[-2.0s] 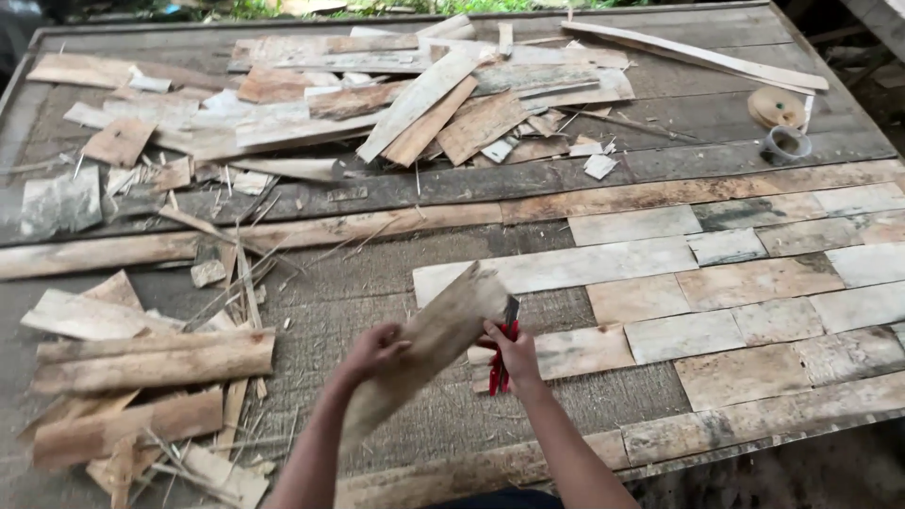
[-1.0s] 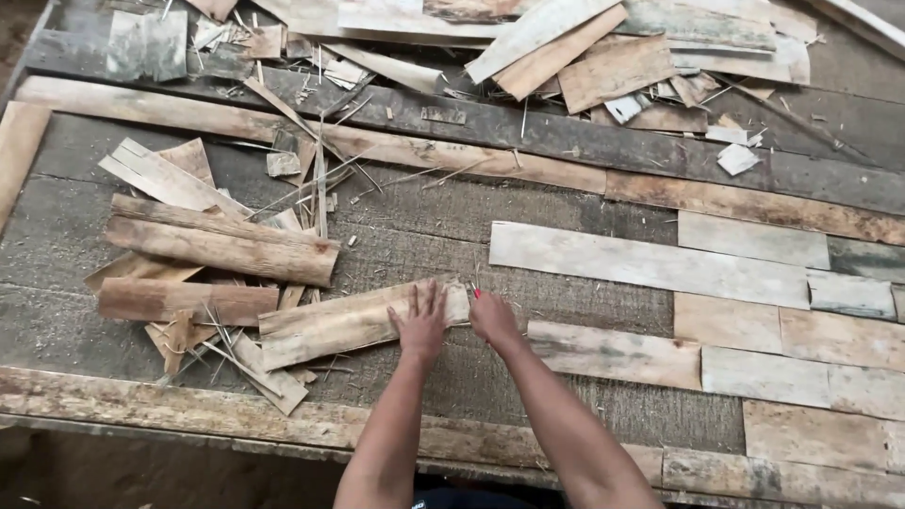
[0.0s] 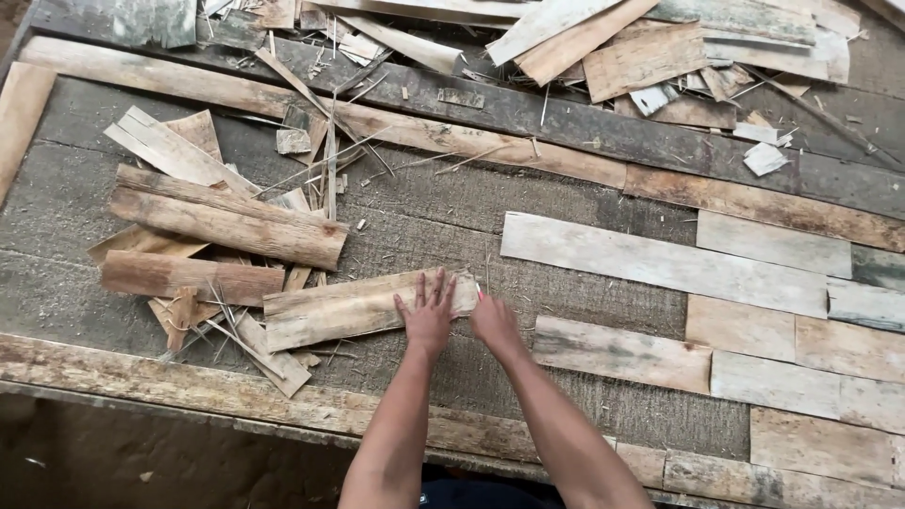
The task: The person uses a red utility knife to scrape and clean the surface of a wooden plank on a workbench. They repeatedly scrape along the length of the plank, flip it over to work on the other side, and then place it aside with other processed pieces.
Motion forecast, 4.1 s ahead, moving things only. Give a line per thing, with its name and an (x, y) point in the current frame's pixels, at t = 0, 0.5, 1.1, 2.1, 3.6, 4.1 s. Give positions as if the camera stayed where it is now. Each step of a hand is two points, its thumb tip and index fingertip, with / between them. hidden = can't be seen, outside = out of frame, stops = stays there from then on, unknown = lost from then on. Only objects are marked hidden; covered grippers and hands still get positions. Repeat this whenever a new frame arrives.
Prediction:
pale tan wooden plank: (371, 308) (371, 307) (371, 305) (386, 304) (539, 336) (592, 307)
red utility knife: (482, 300) (502, 340) (483, 291) (501, 327) (644, 389) (710, 359)
left hand: (454, 317)/(454, 281) (453, 315)/(454, 279) (452, 314)/(455, 279) (452, 319)/(450, 260) (524, 374)/(545, 307) (586, 343)/(599, 286)
right hand: (475, 316)/(478, 323) (485, 330)/(488, 344) (478, 303)/(482, 312) (489, 303)/(495, 312) (630, 360)/(634, 364) (689, 349)/(691, 342)

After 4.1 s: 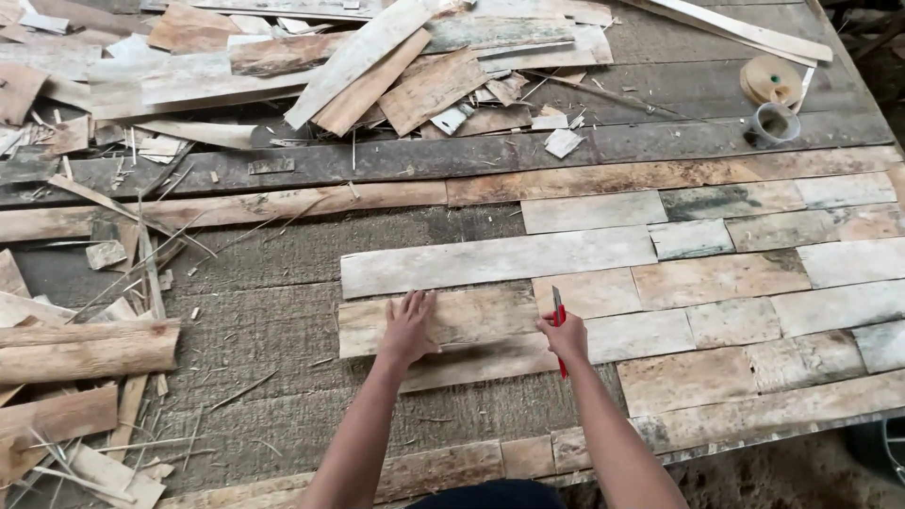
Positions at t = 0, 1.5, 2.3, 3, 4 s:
pale tan wooden plank: (438, 317) (491, 411) (527, 400) stops
red utility knife: (560, 329) (628, 437) (634, 392) (636, 389) (645, 398)
left hand: (437, 353)/(435, 295) (497, 451)/(490, 383) (486, 408)/(458, 387) (476, 419)/(440, 400) (475, 416)/(438, 392)
right hand: (539, 326)/(542, 319) (610, 418)/(613, 412) (619, 401)/(622, 396) (620, 401)/(619, 394) (621, 391)/(624, 389)

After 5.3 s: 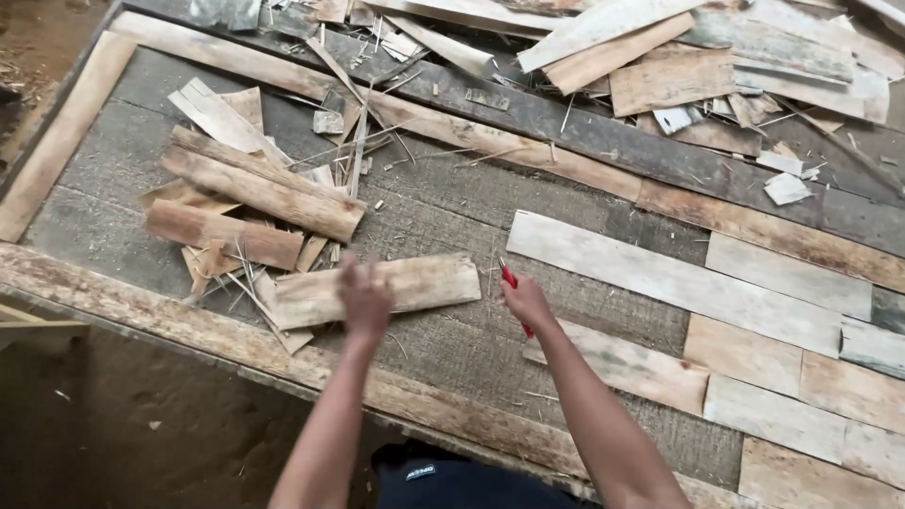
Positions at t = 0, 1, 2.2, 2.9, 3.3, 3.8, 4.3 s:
red utility knife: (515, 294) (472, 270) (474, 270) (470, 267) (473, 299) (478, 289) (474, 260)
left hand: (385, 277)/(375, 251) (455, 286)/(456, 255) (451, 270)/(454, 244) (454, 273)/(458, 247) stops
right hand: (499, 282)/(498, 283) (462, 284)/(469, 289) (467, 281)/(472, 289) (456, 276)/(468, 285) (468, 311)/(471, 318) (471, 298)/(476, 308) (467, 273)/(472, 283)

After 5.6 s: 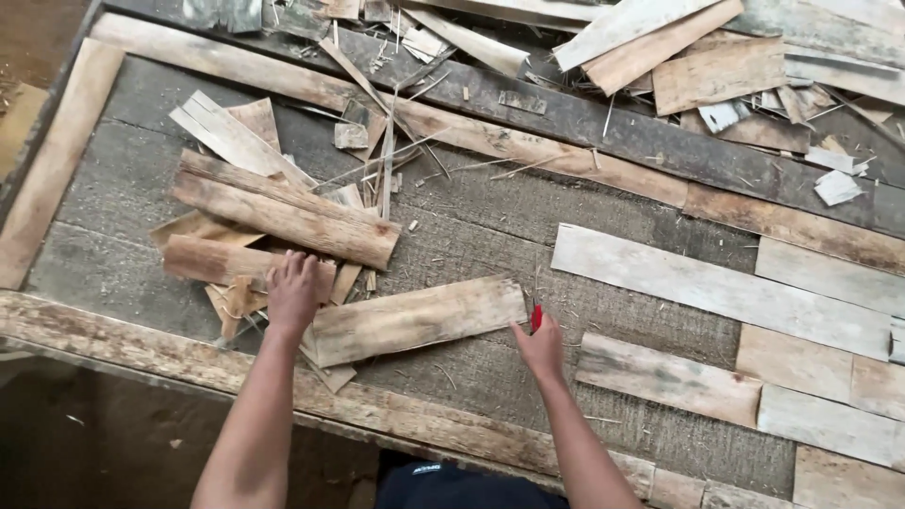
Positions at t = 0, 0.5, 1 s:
reddish-brown wooden plank: (246, 267) (227, 265) (424, 266)
left hand: (312, 298)/(314, 261) (297, 244)/(306, 237) (410, 208)/(407, 209)

